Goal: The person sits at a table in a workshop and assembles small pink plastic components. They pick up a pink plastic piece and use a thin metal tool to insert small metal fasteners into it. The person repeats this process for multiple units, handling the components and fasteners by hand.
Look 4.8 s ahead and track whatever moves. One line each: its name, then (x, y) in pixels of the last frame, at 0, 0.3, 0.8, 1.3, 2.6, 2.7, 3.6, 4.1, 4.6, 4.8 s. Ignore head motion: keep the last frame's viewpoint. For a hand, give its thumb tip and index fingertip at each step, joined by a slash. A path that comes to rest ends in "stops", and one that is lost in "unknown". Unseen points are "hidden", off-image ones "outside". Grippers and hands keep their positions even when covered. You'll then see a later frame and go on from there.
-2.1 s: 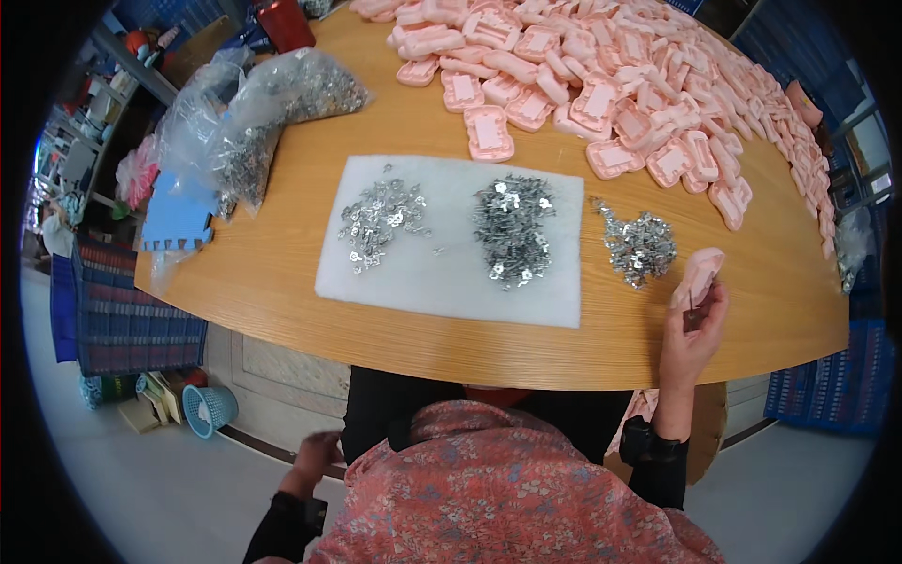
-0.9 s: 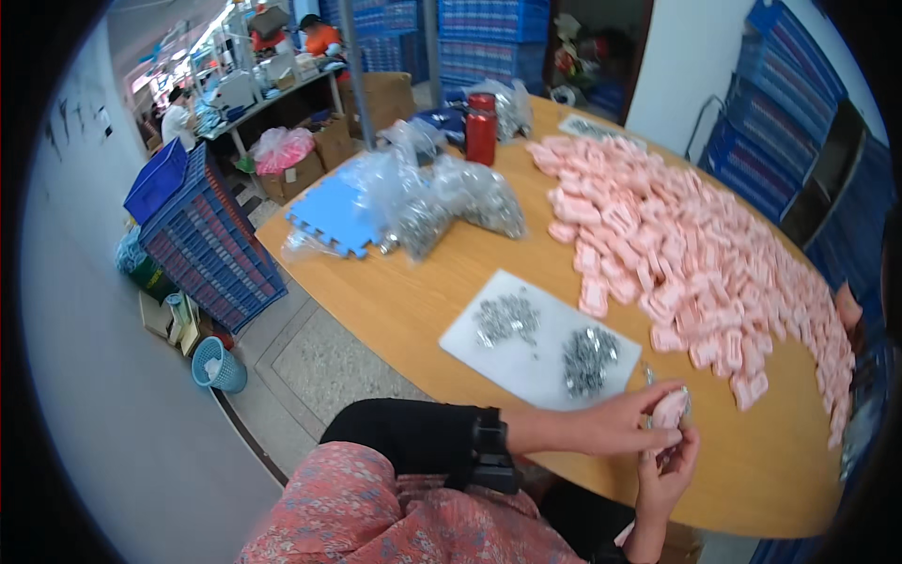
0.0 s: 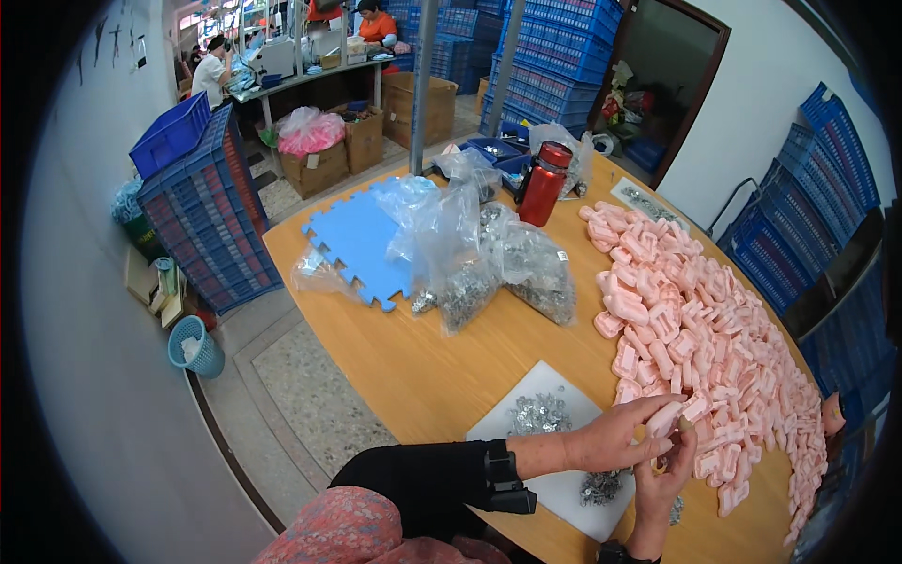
pink plastic battery housing: (662, 422) (663, 427) (661, 425) (662, 422) (611, 374) (619, 385) (626, 410) stops
left hand: (665, 445)/(678, 394) (658, 453)/(674, 406) (659, 453)/(670, 411) (658, 455)/(668, 412) (611, 344)/(633, 356) (615, 354)/(638, 365) (631, 378)/(645, 385) stops
right hand: (643, 450)/(679, 420) (637, 453)/(678, 422) (643, 456)/(676, 424) (643, 459)/(680, 425) (680, 443)/(681, 435) (681, 447)/(681, 438) (676, 445)/(673, 438) (677, 444)/(670, 440) (671, 447)/(668, 439) (670, 448)/(668, 440)

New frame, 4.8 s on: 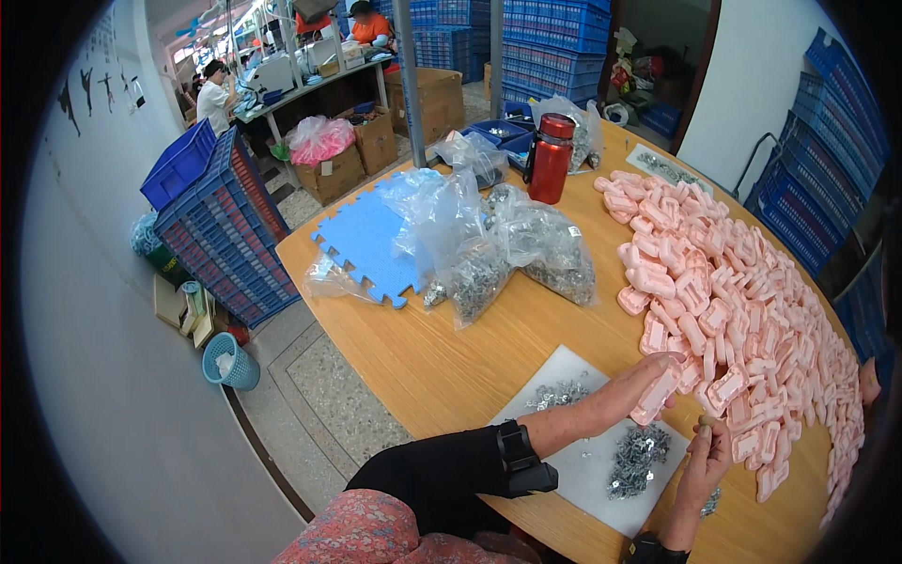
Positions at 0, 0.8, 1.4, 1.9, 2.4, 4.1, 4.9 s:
pink plastic battery housing: (655, 395) (655, 394) (655, 395) (652, 394) (637, 361) (659, 390) (649, 396)
left hand: (662, 356)/(679, 363) (661, 357)/(679, 361) (661, 359)/(681, 361) (658, 357)/(675, 361) (639, 332)/(662, 343) (660, 370)/(679, 375) (664, 365)/(680, 369)
right hand: (704, 433)/(701, 424) (703, 431)/(699, 425) (702, 432)/(698, 425) (702, 433)/(698, 425) (727, 426)/(708, 418) (690, 448)/(693, 437) (694, 475)/(699, 472)

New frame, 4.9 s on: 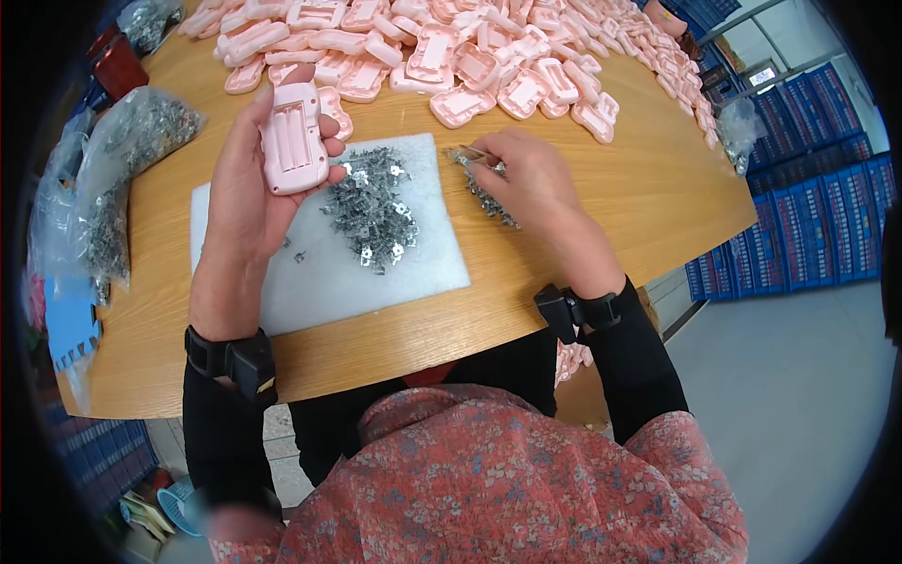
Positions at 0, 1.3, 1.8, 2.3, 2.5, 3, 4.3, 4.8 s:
pink plastic battery housing: (295, 138) (354, 164) (308, 142) (367, 137) (389, 156) (395, 150) (389, 142) (387, 146)
thin metal tool: (478, 155) (445, 117) (506, 164) hidden hidden hidden hidden hidden
left hand: (264, 94)/(316, 78) (390, 168)/(384, 140) (331, 120)/(334, 113) (379, 129)/(379, 101) (421, 166)/(424, 134) (424, 181)/(427, 148) (412, 167)/(408, 134) (405, 157)/(409, 129)
right hand: (478, 166)/(483, 158) (411, 154)/(417, 163) (484, 175)/(490, 164) (496, 203)/(502, 194) (498, 172)/(503, 166) (458, 162)/(467, 155) (441, 157)/(452, 154) (448, 166)/(460, 166)

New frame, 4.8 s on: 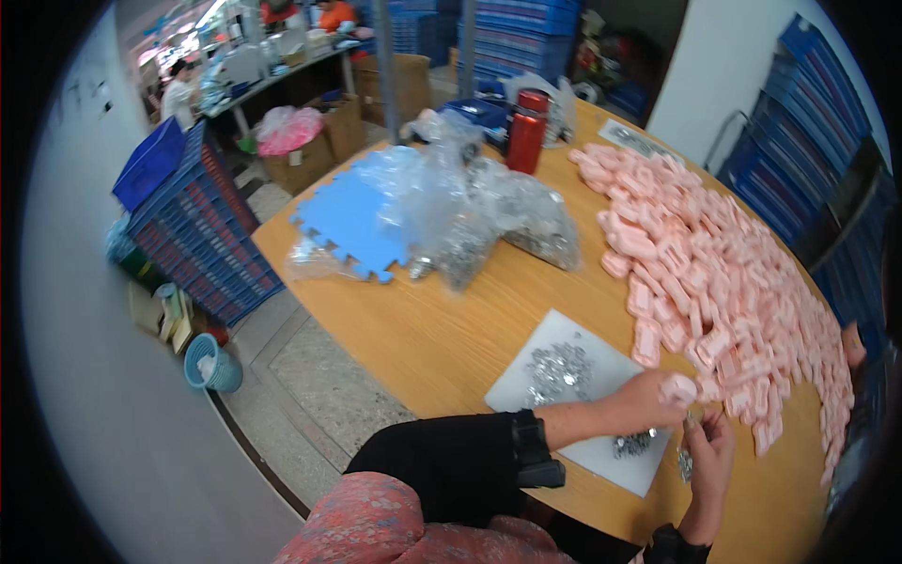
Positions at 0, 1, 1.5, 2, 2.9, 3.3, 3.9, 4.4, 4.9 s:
pink plastic battery housing: (676, 393) (656, 402) (650, 407) (663, 410) (664, 403) (663, 408) stops
thin metal tool: hidden (699, 404) (680, 398) hidden hidden hidden hidden (719, 404) (722, 401)
left hand: (682, 408)/(690, 392) (668, 355)/(686, 384) (666, 361)/(675, 398) (671, 371)/(685, 396) (675, 368)/(688, 382) (676, 373)/(687, 384) (673, 387)/(679, 397) (675, 396)/(682, 397) (669, 397)/(682, 385)
right hand: (691, 424)/(695, 428) (684, 400)/(690, 390) (676, 404)/(683, 394) (685, 406)/(687, 382) (690, 385)/(688, 384) (690, 388)/(687, 383) (692, 391)/(694, 385) stops

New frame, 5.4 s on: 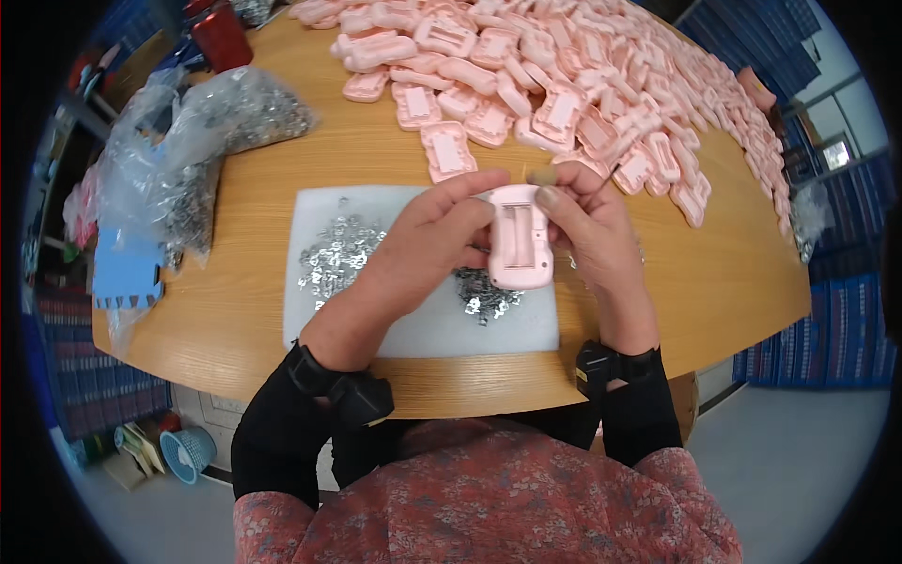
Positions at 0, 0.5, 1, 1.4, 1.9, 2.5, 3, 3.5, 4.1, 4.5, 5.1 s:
pink plastic battery housing: (520, 237) (501, 249) (442, 205) (445, 205) (487, 191) (550, 240) (520, 317) (534, 352) (468, 399) (430, 388) (429, 388)
thin metal tool: (593, 197) (581, 201) (563, 218) (588, 229) (621, 244) (662, 265) (557, 399) (601, 387) hidden hidden hidden
left hand: (490, 208)/(503, 186) (490, 220)/(504, 191) (447, 168)/(488, 175) (453, 169)/(493, 175) (459, 173)/(475, 150) (480, 240)/(498, 201) (475, 297)/(502, 253) (487, 311)/(521, 278) (490, 383)/(513, 354) (442, 372)/(471, 339) (441, 371)/(471, 340)
right hand: (541, 193)/(542, 183) (521, 214)/(522, 196) (513, 215)/(506, 186) (487, 235)/(479, 206) (481, 246)/(504, 196) (585, 274)/(568, 261) (551, 350)/(555, 343) (559, 373)/(574, 358) (609, 314)/(612, 299) (583, 222)/(586, 209) (573, 218)/(578, 208)

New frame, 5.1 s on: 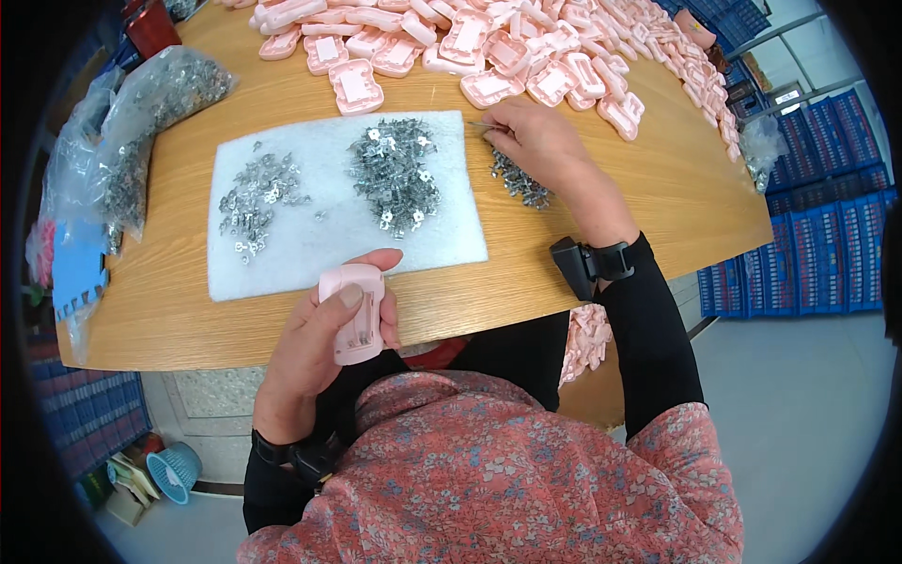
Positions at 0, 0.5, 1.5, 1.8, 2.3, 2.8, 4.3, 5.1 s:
pink plastic battery housing: (352, 312) (396, 267) (444, 229) (440, 233) (416, 264) (431, 277) (399, 288) (304, 305)
thin metal tool: hidden hidden (526, 261) (544, 226) (523, 231) (479, 259) (503, 250) hidden
small metal battery contact: hidden hidden hidden (481, 227) (458, 223) (431, 243) hidden hidden
left hand: (359, 286)/(393, 257) (422, 245)/(435, 208) (477, 214)/(478, 180) (479, 236)/(476, 188) (378, 197)/(458, 200) (399, 211)/(463, 220) (412, 253)/(446, 247) (284, 266)/(339, 239)
right hand: (492, 132)/(495, 123) (507, 148)/(512, 145) (505, 219)/(514, 208) (503, 233)/(512, 224) (481, 234)/(470, 218) (456, 253)/(456, 238) (450, 270)/(441, 233) (407, 226)/(405, 211)

